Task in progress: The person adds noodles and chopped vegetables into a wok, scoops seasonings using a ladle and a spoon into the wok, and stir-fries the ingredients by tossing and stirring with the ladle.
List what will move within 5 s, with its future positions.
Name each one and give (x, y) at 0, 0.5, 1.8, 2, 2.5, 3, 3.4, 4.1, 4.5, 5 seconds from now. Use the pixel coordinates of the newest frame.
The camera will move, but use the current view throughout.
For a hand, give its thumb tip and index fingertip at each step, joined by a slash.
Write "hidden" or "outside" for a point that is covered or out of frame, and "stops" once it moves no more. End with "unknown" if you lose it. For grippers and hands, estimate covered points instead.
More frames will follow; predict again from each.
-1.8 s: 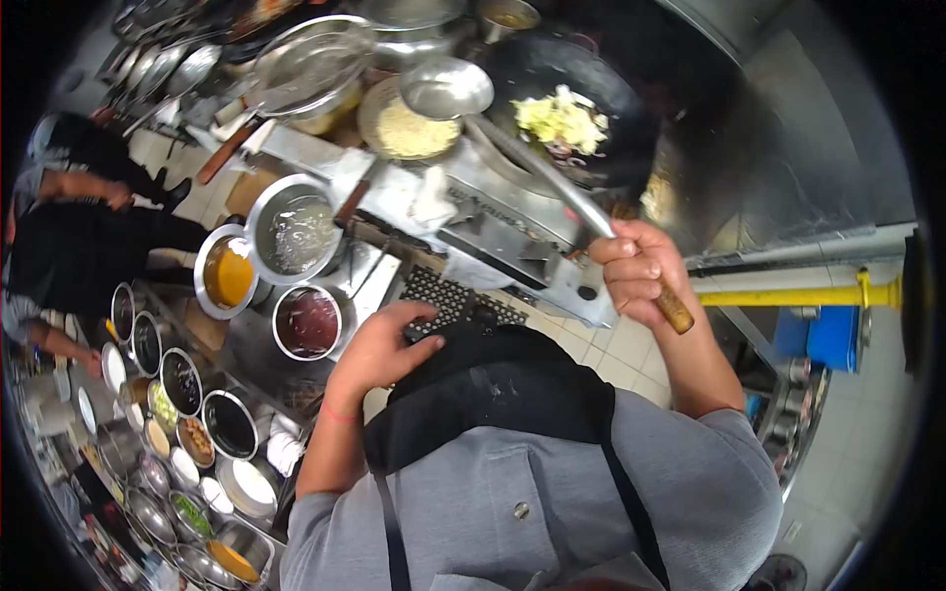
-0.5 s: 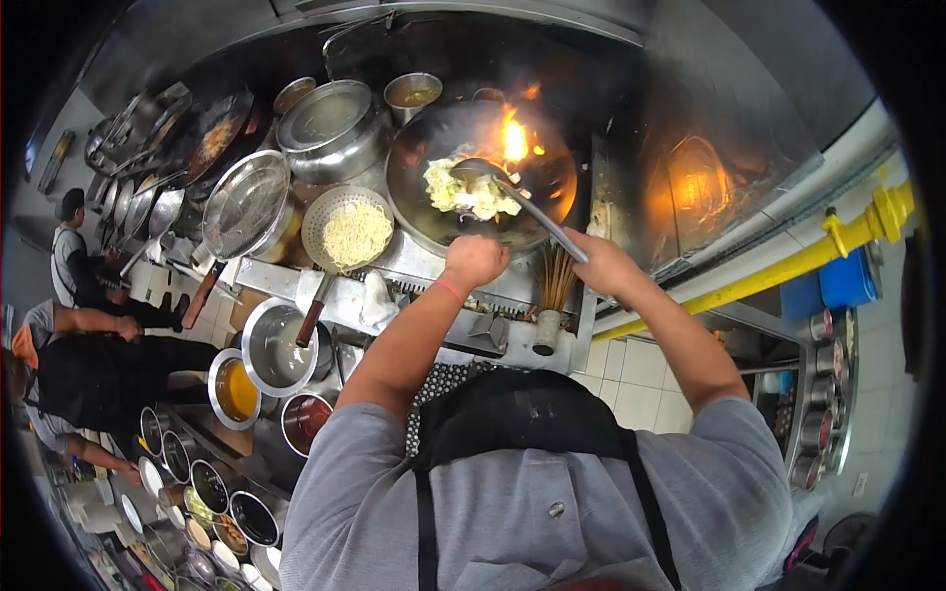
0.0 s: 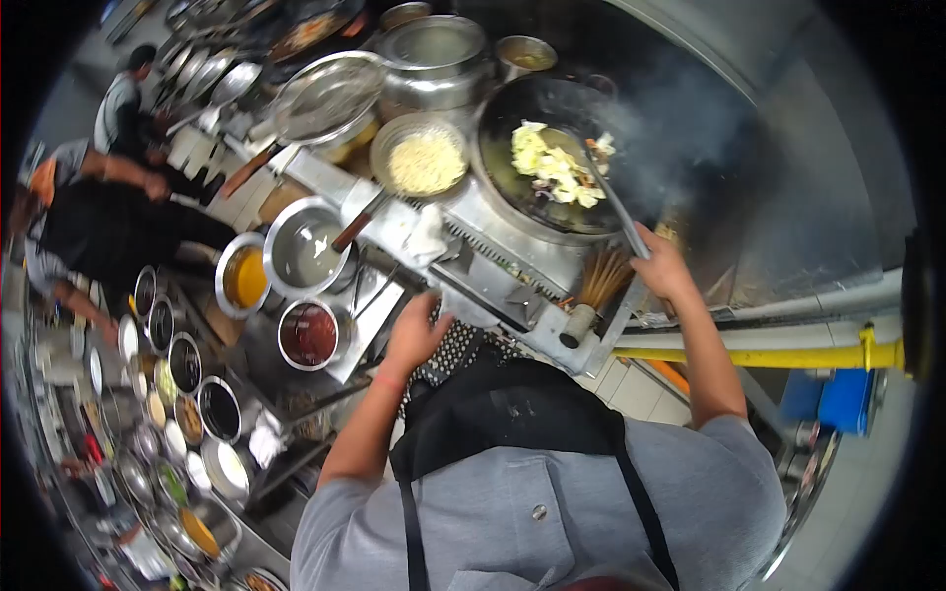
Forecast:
long steel ladle with wooden grip: (603, 183) (426, 250) (220, 446) (223, 446) (235, 426) (574, 198) (607, 186) (237, 399) (185, 401) (185, 405)
left hand: (450, 317)/(435, 300) (321, 464)/(320, 463) (307, 507)/(305, 506) (310, 508)/(308, 506) (314, 483)/(309, 479) (385, 425)/(375, 417) (380, 425)/(370, 418) (316, 437)/(310, 431) (283, 467)/(282, 458) (251, 469)/(250, 460)
right hand: (639, 258)/(634, 221) (496, 364)/(495, 311) (284, 489)/(266, 453) (287, 488)/(270, 451) (310, 464)/(293, 444) (610, 273)/(604, 243) (618, 244)/(619, 224) (329, 430)/(290, 401) (229, 429)/(222, 399) (218, 434)/(211, 405)

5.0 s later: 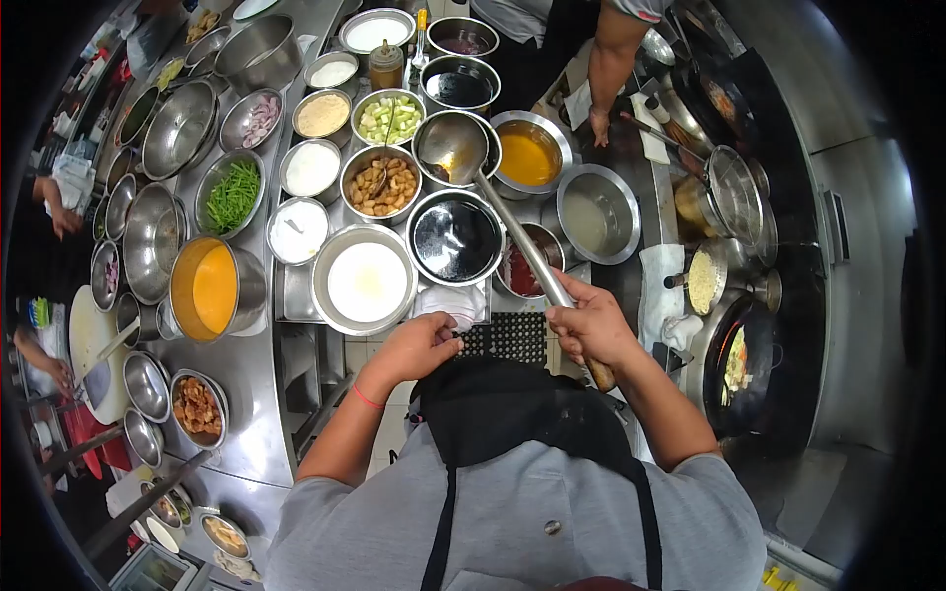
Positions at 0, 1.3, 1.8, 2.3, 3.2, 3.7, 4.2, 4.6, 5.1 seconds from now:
long steel ladle with wooden grip: (506, 217) (760, 390) (540, 130) (513, 122) (517, 119) (707, 242) (757, 416) (767, 438) (768, 431)
squeeze bottle of brown sauce: (386, 66) (386, 66) (386, 66) (386, 66) (388, 60) (525, 56) (758, 371) (762, 372) (760, 361)
left hand: (457, 345)/(450, 327) (566, 399)/(558, 396) (430, 293)/(429, 279) (366, 144)/(366, 138) (409, 68)/(380, 55) (542, 104)/(512, 58) (749, 381)/(755, 361) (753, 377)/(761, 361) (750, 369)/(762, 356)
right hand: (551, 314)/(547, 269) (729, 439)/(744, 424) (559, 210)/(561, 174) (537, 198)/(538, 167) (545, 192)/(538, 170) (731, 347)/(715, 317) (734, 451)/(741, 439) (743, 476)/(748, 462) (747, 472)/(747, 458)

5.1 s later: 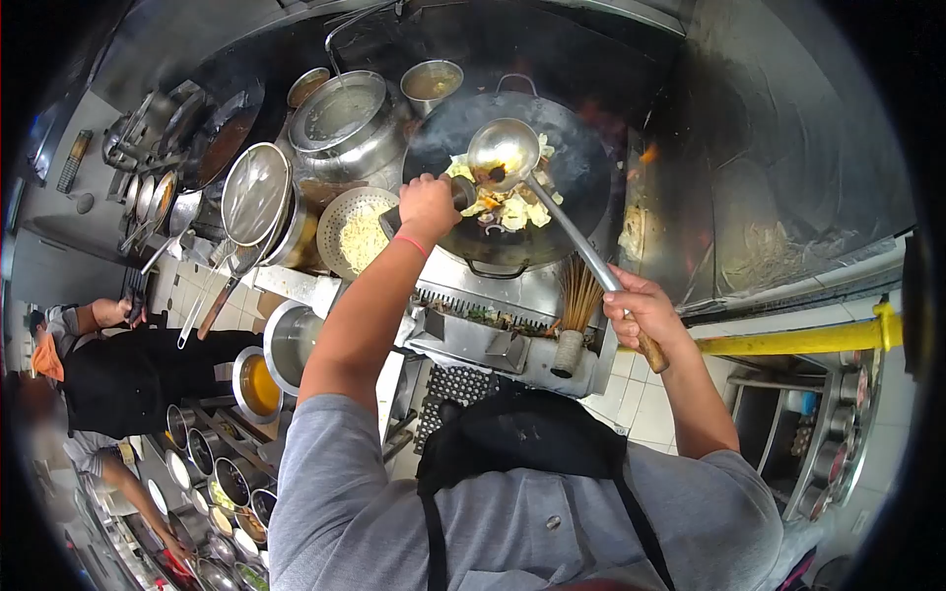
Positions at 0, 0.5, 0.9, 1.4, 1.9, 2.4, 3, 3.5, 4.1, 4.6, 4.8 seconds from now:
long steel ladle with wooden grip: (556, 211) (567, 214) (448, 264) (244, 458) (205, 499) (214, 520) (218, 524) (229, 532) (238, 548) (241, 541) (236, 539)
squeeze bottle of brown sauce: (438, 201) (448, 173) (250, 457) (177, 493) (181, 514) stops
small steel spoon: hidden hidden hidden hidden (249, 579) (248, 584) (238, 559) (238, 558) (227, 568) outside outside
left hand: (456, 213)/(442, 183) (467, 182)/(451, 160) (274, 451)/(248, 423) (187, 482)/(179, 488) (240, 581)/(231, 579) (257, 587)/(252, 584) (240, 563)/(243, 559) (240, 568)/(242, 562) (229, 576)/(231, 569) outside outside
right hand: (610, 297)/(597, 265) (614, 288)/(600, 262) (537, 364)/(519, 313) (306, 529)/(293, 489) (247, 552)/(242, 519) (248, 558)/(240, 529) (251, 569)/(244, 538) (259, 575)/(252, 546) (265, 580)/(261, 555) (269, 575)/(264, 548) (264, 574)/(260, 546)

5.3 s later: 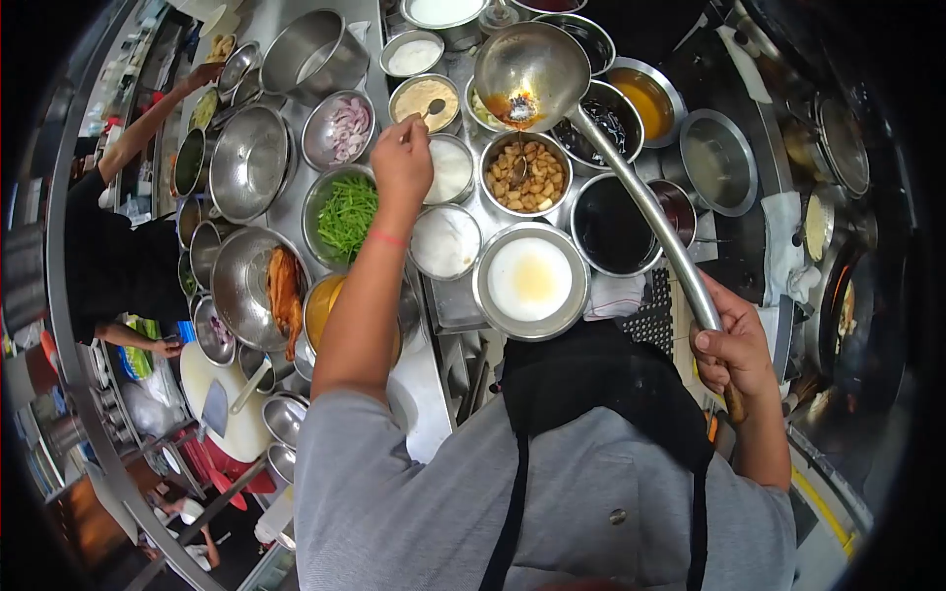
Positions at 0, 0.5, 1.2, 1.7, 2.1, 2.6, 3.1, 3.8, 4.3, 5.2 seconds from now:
long steel ladle with wooden grip: (621, 167) (622, 145) (572, 120) (568, 130) (578, 125) (570, 124) (823, 293) (854, 369) (862, 358) (862, 389)
black wok: (848, 310) (848, 310) (848, 310) (848, 310) (848, 310) (848, 310) (848, 310) (848, 310) (848, 310) (850, 336)
chopped vegetables: (847, 310) (847, 310) (847, 310) (847, 310) (847, 310) (847, 310) (847, 310) (847, 310) (848, 320) (860, 330)
small steel spoon: (423, 117) (422, 115) (415, 118) (410, 61) (416, 62) (423, 48) hidden hidden hidden hidden
white cloth: (803, 281) (803, 281) (803, 281) (803, 281) (803, 281) (803, 281) (803, 281) (786, 267) (815, 334) (811, 358)
left hand: (415, 124)/(418, 119) (397, 120)/(407, 120) (383, 126)/(395, 123) (406, 59)/(407, 60) (404, 57)/(412, 61) (368, 63)/(383, 61) (414, 219)/(355, 197) (805, 297)/(801, 273) (844, 332)/(841, 340) (832, 361)/(832, 369)
right hand: (698, 340)/(689, 271) (687, 313)/(680, 250) (634, 265)/(627, 201) (632, 266)/(619, 205) (638, 274)/(629, 212) (636, 261)/(619, 203) (815, 442)/(815, 394) (847, 391)/(845, 386) (844, 388)/(849, 378) (838, 438)/(849, 419)

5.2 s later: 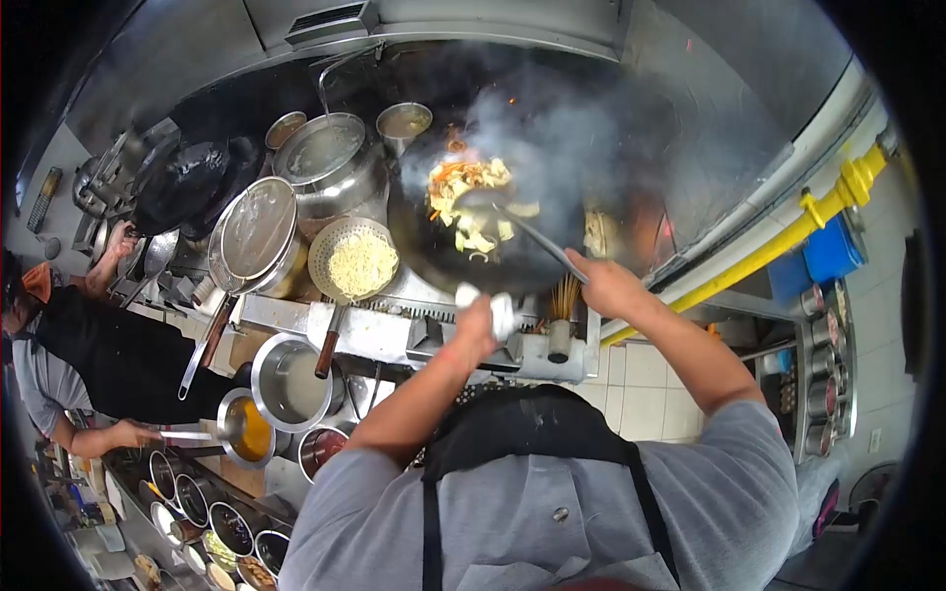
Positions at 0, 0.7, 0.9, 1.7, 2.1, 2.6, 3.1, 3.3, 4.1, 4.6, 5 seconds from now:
long steel ladle with wooden grip: (529, 230) (533, 211) (508, 237) (532, 228) (536, 220) (494, 223) (504, 210) (513, 212) (535, 213) (545, 190) (537, 222)
black wok: (488, 210) (476, 203) (478, 212) (487, 238) (480, 231) (476, 202) stops
chopped vegetables: (473, 199) (467, 203) (445, 201) (482, 176) (467, 183) (466, 206) (468, 205) (468, 205) hidden hidden hidden
pale boiled noodles: (361, 264) (361, 264) (361, 264) (361, 264) (361, 264) (361, 264) (360, 262) (362, 283) (487, 209) stops
perforated steel skimmer with wooden handle: (350, 267) (350, 267) (350, 267) (350, 267) (350, 267) (350, 267) (352, 266) (352, 282) (453, 171) (350, 271) (354, 265)
white cloth: (491, 310) (479, 279) (485, 290) (496, 345) (489, 335) (483, 276) (327, 337) (341, 365) (459, 253) (358, 371) (387, 325)
left hand: (489, 287)/(502, 283) (474, 260)/(485, 259) (476, 271)/(487, 271) (489, 315)/(498, 307) (480, 303)/(492, 298) (474, 257)/(485, 262) (326, 314)/(341, 319) (335, 343)/(348, 342) (476, 237)/(469, 244) (355, 345)/(368, 350) (384, 297)/(390, 297)
right hand: (599, 289)/(578, 253) (556, 243)/(553, 233) (545, 256)/(535, 262) (596, 294)/(579, 255) (598, 284)/(580, 249) (560, 266)/(542, 236) (562, 267)/(546, 234) (564, 266)/(553, 235) (573, 280)/(569, 247) (571, 250)/(575, 230) (552, 276)/(556, 267)

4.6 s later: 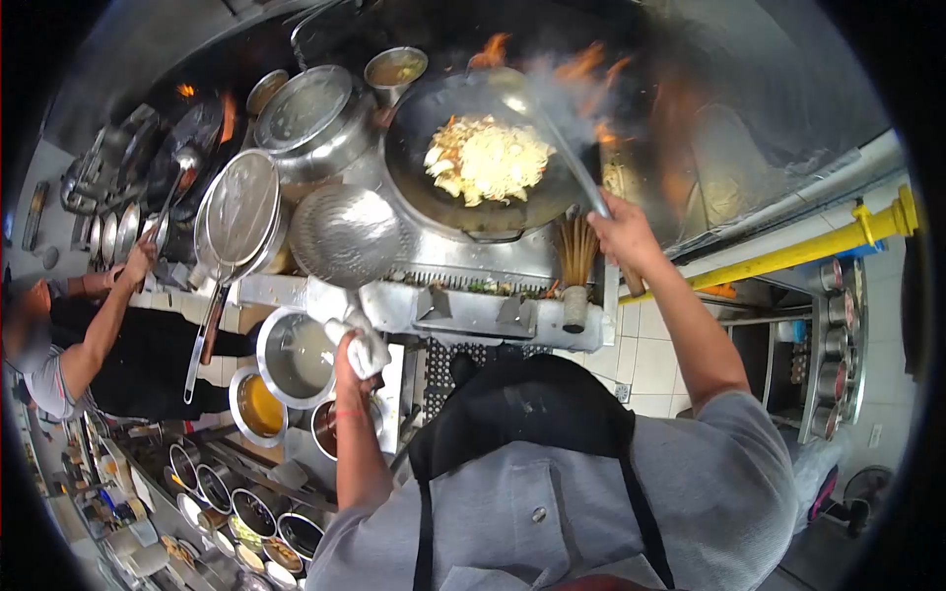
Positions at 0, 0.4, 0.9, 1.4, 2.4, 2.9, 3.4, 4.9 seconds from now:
long steel ladle with wooden grip: (563, 148) (554, 184) (543, 219) (557, 212) hidden hidden hidden (419, 212)
black wok: (489, 154) (489, 154) (494, 171) (493, 180) (485, 164) stops
pale boiled noodles: (495, 158) (495, 158) (476, 159) (482, 141) (477, 185) stops
white cloth: (362, 347) (384, 298) (505, 268) (509, 302) (465, 446) outside outside outside
left hand: (355, 328)/(371, 331) (382, 277)/(388, 276) (500, 247)/(512, 247) (501, 267)/(511, 266) (473, 449)/(466, 435) outside outside outside
right hand: (594, 220)/(598, 194) (571, 249)/(575, 236) (602, 285)/(600, 248) (610, 274)/(606, 240) (517, 270)/(505, 235) outside (440, 556)/(427, 551) (439, 220)/(457, 233)

